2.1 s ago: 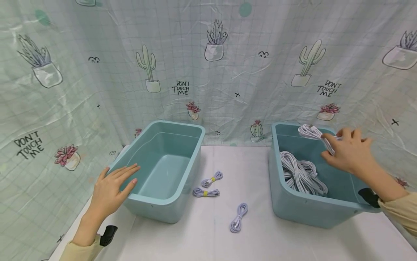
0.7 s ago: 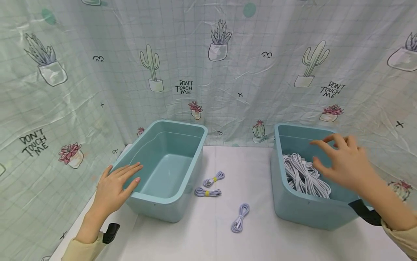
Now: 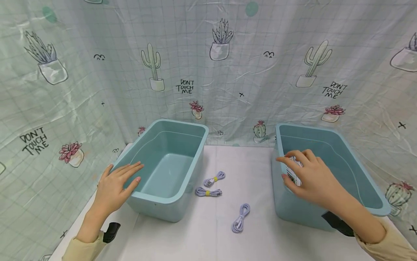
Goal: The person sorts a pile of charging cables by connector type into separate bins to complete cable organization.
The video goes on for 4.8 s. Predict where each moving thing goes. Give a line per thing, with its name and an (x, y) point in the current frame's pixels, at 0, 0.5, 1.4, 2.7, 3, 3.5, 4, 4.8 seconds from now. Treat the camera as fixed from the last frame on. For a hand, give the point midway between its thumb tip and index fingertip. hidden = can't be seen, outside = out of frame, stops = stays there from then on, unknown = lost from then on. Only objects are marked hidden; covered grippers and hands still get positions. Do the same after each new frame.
purple cable with pale tie: (241, 217) (241, 217) (241, 217) (238, 221) (236, 217) (230, 203) (217, 184) (206, 161)
right hand: (278, 167) (257, 186) (240, 218) (236, 222) (235, 216) (230, 202) (222, 185) (205, 163)

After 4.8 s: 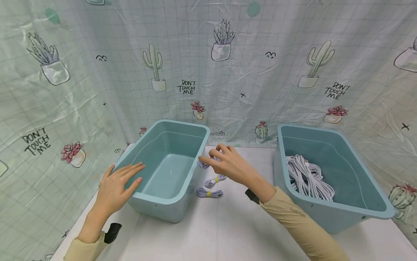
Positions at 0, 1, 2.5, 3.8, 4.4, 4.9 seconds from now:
purple cable with pale tie: (207, 162) (173, 141) (164, 170) stops
right hand: (206, 164) (172, 138) (164, 132) (196, 137) (208, 152) (208, 173)

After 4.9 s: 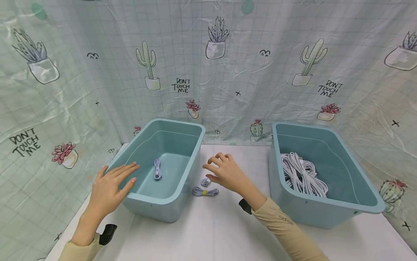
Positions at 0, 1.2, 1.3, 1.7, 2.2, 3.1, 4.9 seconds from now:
purple cable with yellow tie: (205, 192) (205, 192) (205, 192) (203, 192) (204, 191) (210, 178) (204, 130)
right hand: (204, 172) (201, 191) (201, 192) (201, 192) (203, 189) (209, 177) (200, 129)

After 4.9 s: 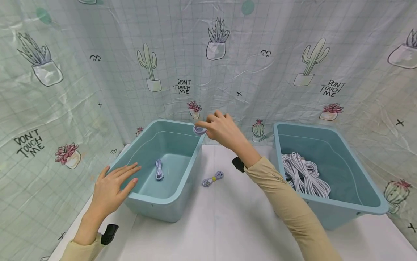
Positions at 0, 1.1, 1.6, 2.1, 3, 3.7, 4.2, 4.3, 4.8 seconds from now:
purple cable with yellow tie: (203, 130) (171, 127) (165, 130) (179, 167) stops
right hand: (200, 130) (167, 124) (161, 129) (163, 129) (180, 135) (192, 144) (204, 159) (205, 163) (205, 180)

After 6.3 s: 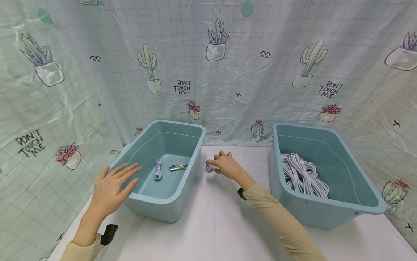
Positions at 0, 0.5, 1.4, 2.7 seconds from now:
purple cable with yellow tie: (212, 167) (211, 146) (171, 124) (166, 172)
right hand: (210, 169) (208, 146) (167, 122) (191, 139)

